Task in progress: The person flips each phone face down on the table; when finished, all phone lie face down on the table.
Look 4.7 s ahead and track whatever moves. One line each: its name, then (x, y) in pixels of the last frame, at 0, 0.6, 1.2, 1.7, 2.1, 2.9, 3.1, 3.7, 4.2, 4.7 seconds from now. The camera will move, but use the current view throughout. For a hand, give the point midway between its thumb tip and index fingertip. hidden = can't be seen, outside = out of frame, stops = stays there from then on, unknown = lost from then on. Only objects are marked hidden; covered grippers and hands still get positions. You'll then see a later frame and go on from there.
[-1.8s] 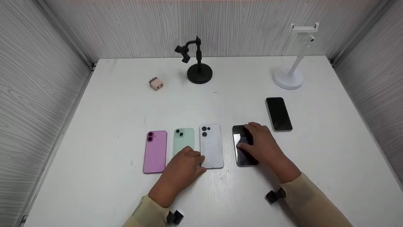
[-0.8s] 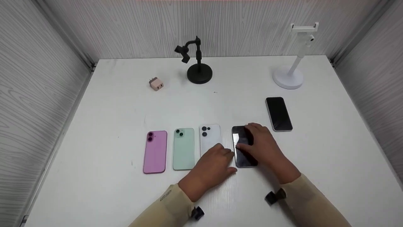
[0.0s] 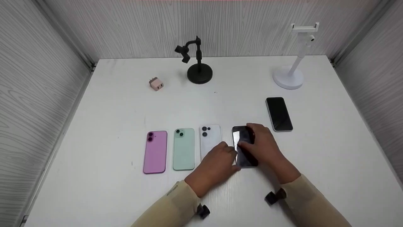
left hand: (235, 158) (235, 157) (237, 155) (239, 155) (241, 150) (234, 146) (232, 147) (231, 150) (229, 152) (228, 154)
right hand: (241, 129) (246, 130) (246, 138) (244, 139) (241, 140) (239, 145) (239, 147) (242, 150) (242, 151) unknown

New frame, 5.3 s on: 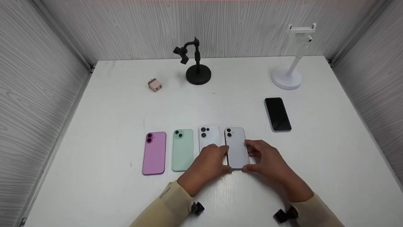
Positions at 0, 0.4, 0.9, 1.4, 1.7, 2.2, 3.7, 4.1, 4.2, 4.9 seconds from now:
light blue phone: (278, 114) (278, 114) (278, 114) (278, 114) (278, 114) (276, 120) (271, 144) stops
left hand: (226, 159) (227, 158) (227, 165) (227, 165) (227, 164) (227, 164) (241, 157) (261, 156) (263, 156) (260, 157)
right hand: (242, 151) (242, 151) (246, 142) (276, 100) (273, 97) (270, 104) (266, 126) stops

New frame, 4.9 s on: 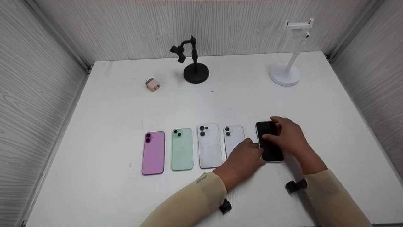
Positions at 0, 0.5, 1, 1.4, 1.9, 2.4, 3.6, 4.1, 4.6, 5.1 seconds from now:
light blue phone: (269, 142) (269, 141) (269, 140) (268, 139) (265, 139) (264, 138) (261, 139) (263, 139) stops
left hand: (259, 154) (259, 154) (259, 152) (260, 151) (261, 150) (263, 144) (256, 140) (256, 143) (255, 146) (255, 148)
right hand: (264, 123) (268, 122) (271, 128) (268, 131) (266, 133) (265, 133) (263, 137) (266, 137) (267, 139) (269, 142)

